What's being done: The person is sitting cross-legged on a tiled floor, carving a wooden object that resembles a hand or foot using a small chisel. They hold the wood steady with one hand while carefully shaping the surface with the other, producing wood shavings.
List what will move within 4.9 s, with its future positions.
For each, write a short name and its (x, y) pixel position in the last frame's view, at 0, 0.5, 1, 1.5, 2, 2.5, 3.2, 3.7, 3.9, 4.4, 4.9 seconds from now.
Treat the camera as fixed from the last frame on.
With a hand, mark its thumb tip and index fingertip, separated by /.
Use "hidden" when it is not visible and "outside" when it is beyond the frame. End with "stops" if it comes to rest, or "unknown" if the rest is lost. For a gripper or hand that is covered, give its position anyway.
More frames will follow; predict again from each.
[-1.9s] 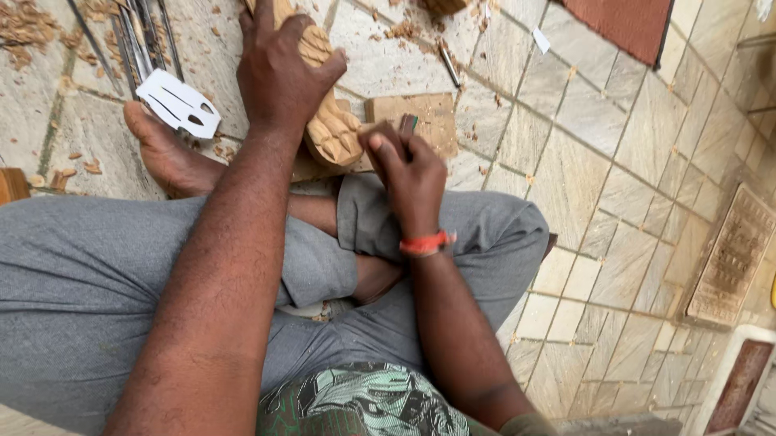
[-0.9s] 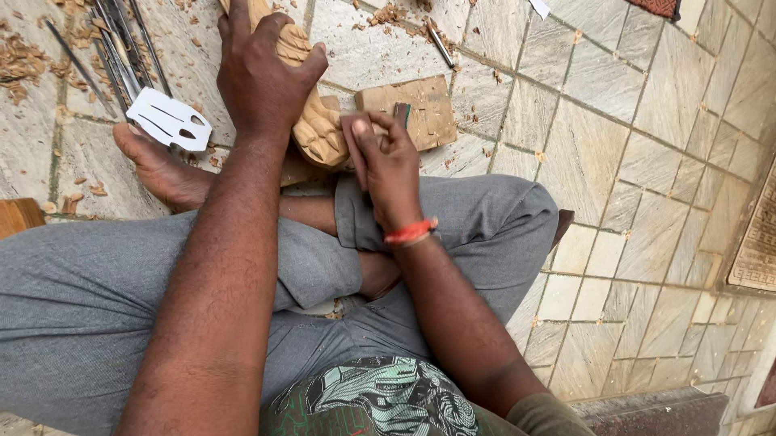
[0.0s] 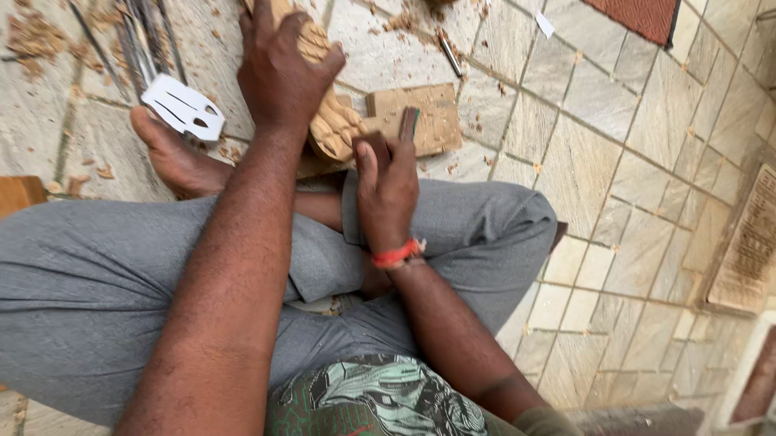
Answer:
carved wooden paw-shaped leg: (308, 70) (307, 68) (305, 77) (300, 66) (304, 77) (304, 80) (304, 78) (299, 75) (291, 68) (296, 91) (311, 151)
flat dark brown sandpaper piece: (372, 151) (370, 151) (366, 138) (369, 145) (370, 127) (340, 126) (336, 121) (340, 111) (349, 99) (444, 133) (414, 139)
left hand: (333, 46)/(297, 17) (334, 50)/(298, 22) (335, 59)/(298, 31) (330, 47)/(293, 18) (334, 51)/(298, 25) (332, 47)/(291, 23) (332, 42)/(287, 31) (328, 38)/(279, 28) (323, 35)/(278, 14) (286, 112)/(326, 98) (325, 162)/(331, 134)
right hand: (362, 142)/(387, 130) (361, 150)/(387, 132) (358, 139)/(387, 127) (359, 143)/(375, 134) (365, 135)/(371, 118) (332, 127)/(335, 117) (333, 123)/(337, 115) (335, 115)/(339, 110) (363, 94)/(368, 85) (449, 131)/(444, 105) (412, 147)/(413, 132)

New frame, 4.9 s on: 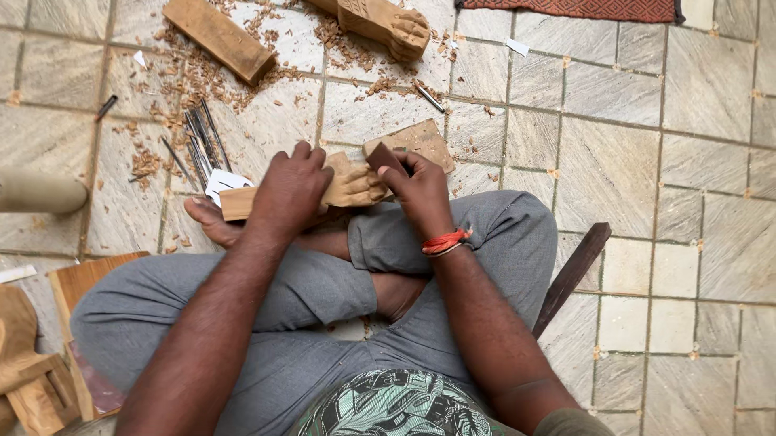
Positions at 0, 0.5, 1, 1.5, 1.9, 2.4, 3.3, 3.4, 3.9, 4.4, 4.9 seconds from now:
flat dark brown sandpaper piece: (387, 163) (388, 162) (377, 168) (369, 170) (370, 174) (382, 169) (374, 167) (381, 170) (384, 162) stops
left hand: (320, 200)/(319, 177) (350, 206)/(340, 167) (357, 200)/(342, 168) (352, 185)/(341, 165) (350, 182)/(340, 165) (356, 197)/(336, 166) (357, 198)/(335, 165) (356, 196)/(334, 163) (359, 198)/(339, 166) stops
right hand: (383, 170)/(387, 159) (384, 167)/(387, 153) (373, 170)/(370, 156) (371, 174)/(367, 163) (370, 172)/(364, 160) (377, 171)/(373, 158) (375, 172)/(372, 161) (375, 169)/(373, 157) (379, 166)/(378, 158) (385, 164)/(385, 156) (385, 170)/(384, 163)

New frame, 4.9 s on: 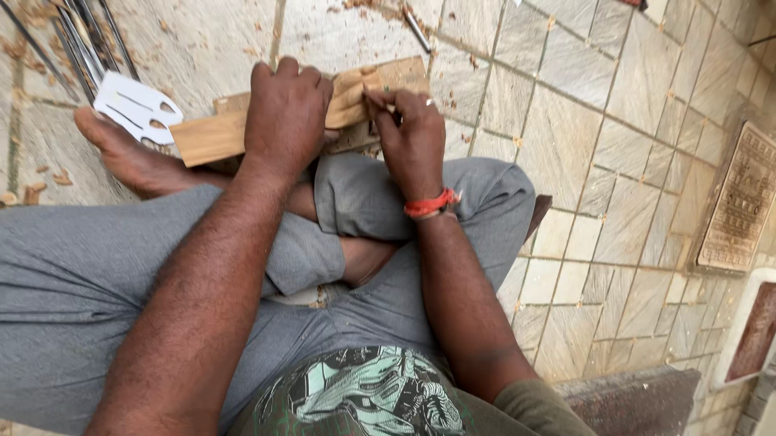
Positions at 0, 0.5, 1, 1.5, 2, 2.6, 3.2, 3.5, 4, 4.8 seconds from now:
flat dark brown sandpaper piece: (381, 104) (385, 120) (388, 118) (385, 125) (385, 128) (388, 132) (395, 123) (394, 126) (391, 114) (397, 103)
right hand: (376, 112)/(376, 104) (378, 122)/(377, 111) (383, 123)/(379, 112) (386, 127)/(383, 116) (383, 133)/(384, 126) (385, 135)/(385, 128) (391, 126)/(388, 116) (387, 125)/(384, 116) (388, 123)/(391, 116) (394, 112)/(396, 99)

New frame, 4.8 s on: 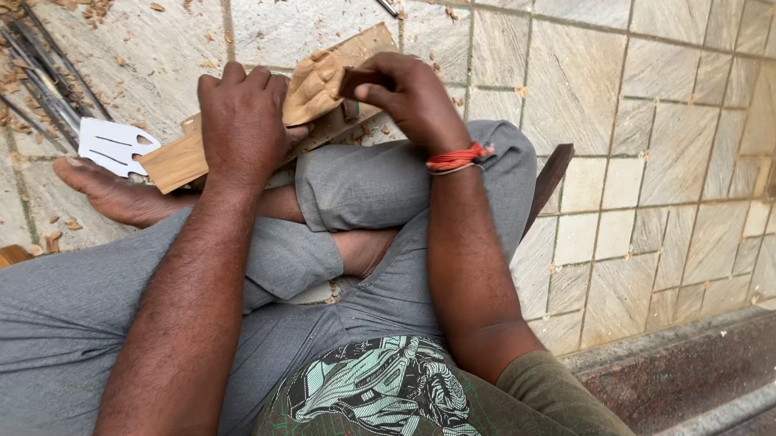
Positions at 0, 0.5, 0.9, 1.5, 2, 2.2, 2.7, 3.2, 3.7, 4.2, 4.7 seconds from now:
carved wooden paw-shaped leg: (247, 128) (249, 133) (248, 132) (251, 137) (249, 132) (251, 130) (250, 127) (251, 130) (207, 76) stops
flat dark brown sandpaper piece: (361, 84) (342, 68) (339, 77) (324, 61) (323, 67) (338, 69) (352, 84) (358, 83) (351, 88) (331, 122) (298, 128)
left hand: (303, 136)/(272, 90) (305, 138)/(275, 94) (307, 139)/(277, 96) (311, 144)/(278, 101) (312, 139)/(279, 96) (310, 138)/(277, 97) (308, 134)/(280, 89) (310, 136)/(284, 89) (246, 125)/(264, 103) (270, 55)/(250, 89) (252, 75)/(248, 85)
right hand: (359, 93)/(360, 79) (337, 74)/(344, 54) (335, 78)/(338, 63) (319, 63)/(316, 51) (319, 71)/(323, 65) (336, 72)/(335, 60) (352, 87)/(350, 71) (360, 86)/(364, 67) (347, 81)/(344, 75) (319, 113)/(324, 103) (285, 125)/(295, 113)

